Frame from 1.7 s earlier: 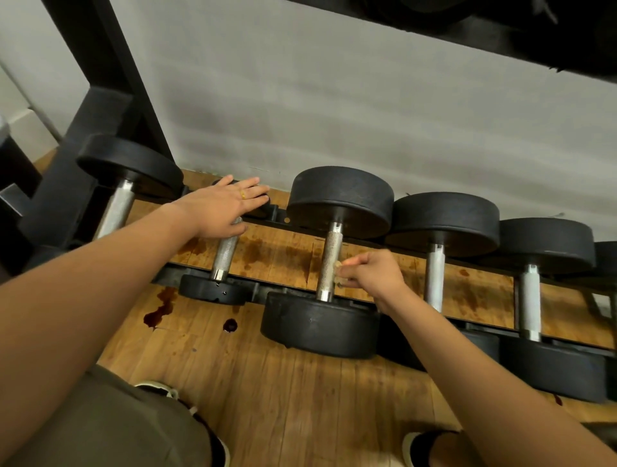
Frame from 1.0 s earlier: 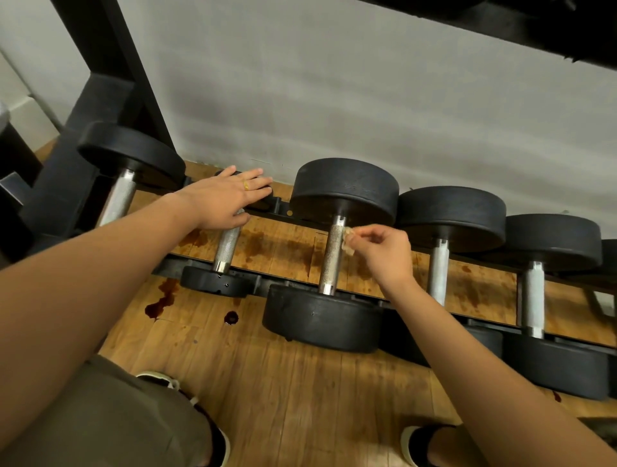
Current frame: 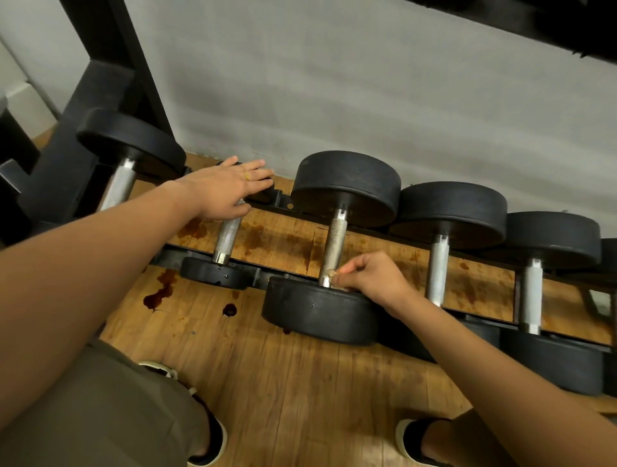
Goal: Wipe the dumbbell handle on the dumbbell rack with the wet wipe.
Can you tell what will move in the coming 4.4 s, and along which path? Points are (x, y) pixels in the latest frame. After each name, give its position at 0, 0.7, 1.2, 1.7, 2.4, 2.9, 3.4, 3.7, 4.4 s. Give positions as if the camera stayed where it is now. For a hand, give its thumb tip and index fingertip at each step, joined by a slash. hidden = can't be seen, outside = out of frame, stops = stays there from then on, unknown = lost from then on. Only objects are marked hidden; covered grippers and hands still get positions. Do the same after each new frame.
small crumpled wet wipe: (334, 277) (332, 216) (325, 251) (322, 262) (318, 269) (323, 221) (319, 227) (314, 249) hidden
right hand: (334, 278)/(336, 277) (371, 247)/(333, 224) (363, 274)/(328, 258) (363, 278)/(324, 267) (357, 270)/(315, 275) (347, 241)/(319, 219) (345, 244)/(314, 226) (348, 252)/(309, 247) (338, 277)/(306, 270)

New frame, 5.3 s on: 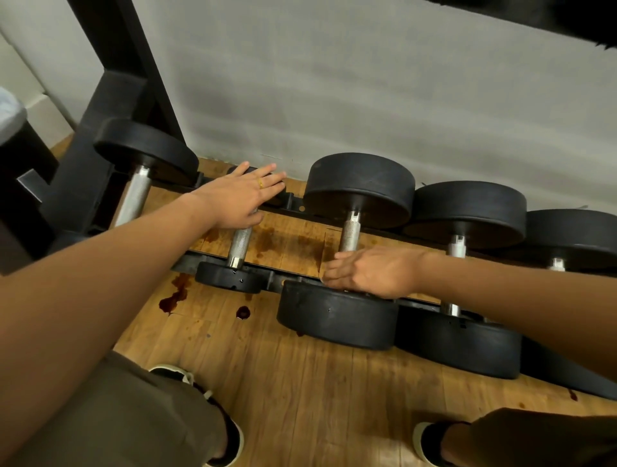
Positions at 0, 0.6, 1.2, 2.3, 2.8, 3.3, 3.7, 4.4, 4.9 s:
small crumpled wet wipe: (323, 272) (325, 272) (328, 260) (216, 211) (232, 203) (240, 202) (241, 199) (240, 208) (239, 210)
left hand: (265, 211)/(284, 177) (264, 213)/(284, 180) (310, 269)/(310, 243) (210, 218)/(200, 230) (232, 213)/(237, 198) (238, 206)/(241, 196) (239, 204)/(244, 194) (236, 214)/(241, 206) (237, 213)/(240, 204)
right hand: (350, 286)/(321, 281) (353, 282)/(323, 271) (326, 267)/(327, 256) (330, 200)/(313, 182) stops

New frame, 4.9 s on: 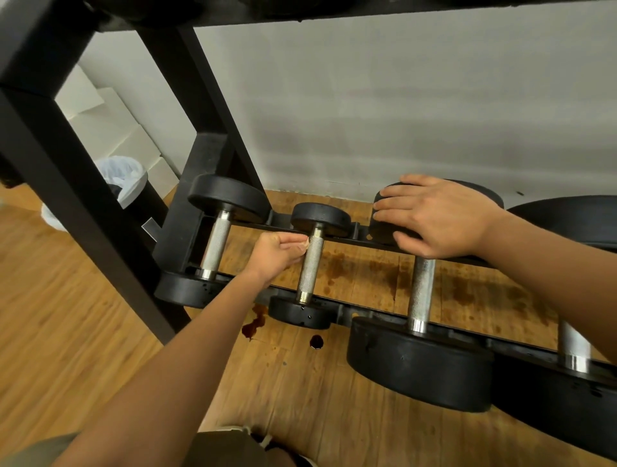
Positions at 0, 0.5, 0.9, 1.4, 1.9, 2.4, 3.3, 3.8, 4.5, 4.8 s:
small crumpled wet wipe: (306, 245) (306, 255) (302, 268) (301, 263) (313, 232) (309, 248) (301, 291) (319, 232) (308, 266) (297, 288)
left hand: (303, 248)/(307, 238) (305, 260)/(307, 251) (302, 273)/(305, 265) (300, 268)/(300, 261) (313, 235)/(311, 229) (308, 252)/(307, 245) (301, 296)/(299, 294) (317, 235)/(316, 229) (310, 271)/(310, 265) (298, 291)/(297, 289)

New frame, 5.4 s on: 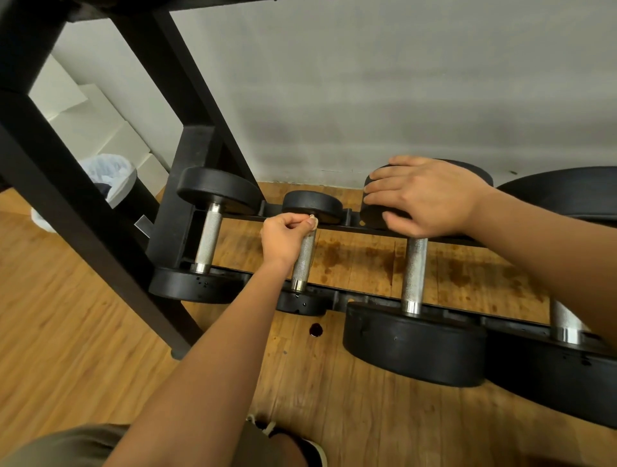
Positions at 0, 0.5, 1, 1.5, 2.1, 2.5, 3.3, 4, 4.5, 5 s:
small crumpled wet wipe: (312, 221) (311, 246) (301, 255) (300, 241) hidden hidden hidden hidden (309, 280) (321, 248)
left hand: (313, 222)/(310, 217) (309, 247)/(307, 241) (302, 255)/(299, 240) (284, 263)/(299, 241) (286, 238)/(326, 231) (287, 251)/(324, 247) (290, 250)/(325, 245) (298, 244)/(326, 236) (275, 275)/(317, 284) (292, 258)/(323, 246)

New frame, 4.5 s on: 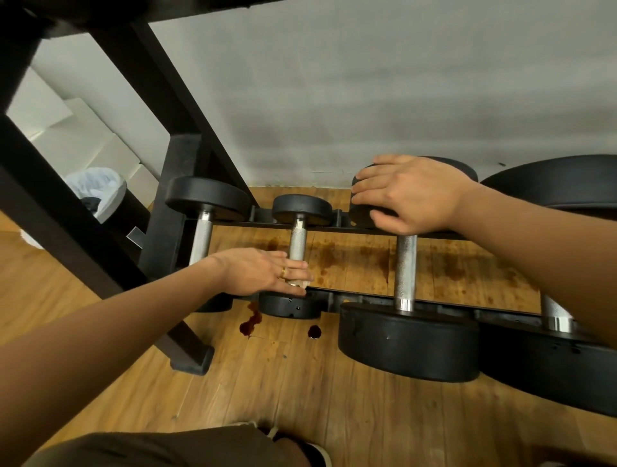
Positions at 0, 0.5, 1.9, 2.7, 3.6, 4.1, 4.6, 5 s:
small crumpled wet wipe: (302, 283) (312, 251) hidden (204, 223) (185, 225) (195, 218) stops
left hand: (268, 279)/(310, 287) (284, 262)/(315, 248) (289, 281)/(314, 273) (196, 251)/(203, 219) (177, 229)/(185, 219) (195, 223)/(199, 216) (193, 229)/(199, 218) (197, 223)/(198, 217)
right hand: (372, 209)/(356, 196) (371, 209)/(357, 196) (370, 210)/(357, 197) (264, 268)/(265, 230) (270, 230)/(277, 216) stops

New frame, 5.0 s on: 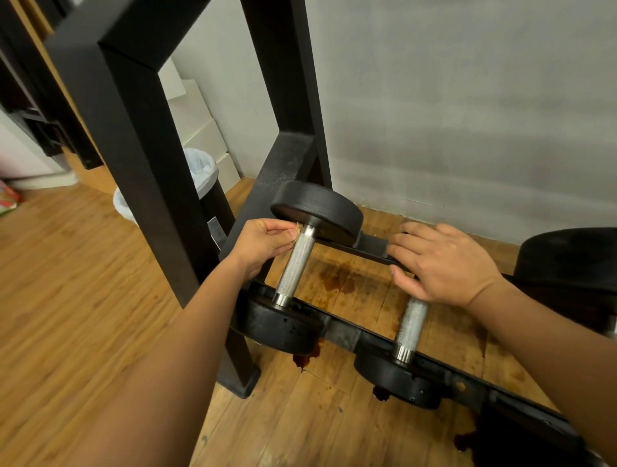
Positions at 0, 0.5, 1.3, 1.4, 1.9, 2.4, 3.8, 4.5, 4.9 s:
small crumpled wet wipe: (298, 229) (297, 232) (282, 267) (276, 284) (274, 287) (292, 227) (283, 293) (307, 242) (302, 242)
left hand: (295, 236)/(298, 229) (293, 237)/(298, 231) (278, 270)/(284, 266) (272, 283)/(278, 280) (271, 284)/(279, 281) (287, 234)/(289, 225) (279, 295)/(282, 292) (301, 247)/(305, 245) (297, 245)/(301, 240)
right hand: (393, 265)/(396, 248) (392, 265)/(395, 248) (393, 265)/(395, 246) (392, 270)/(396, 244) (393, 283)/(390, 246) (390, 279)/(391, 246) (392, 275)/(388, 242) stops

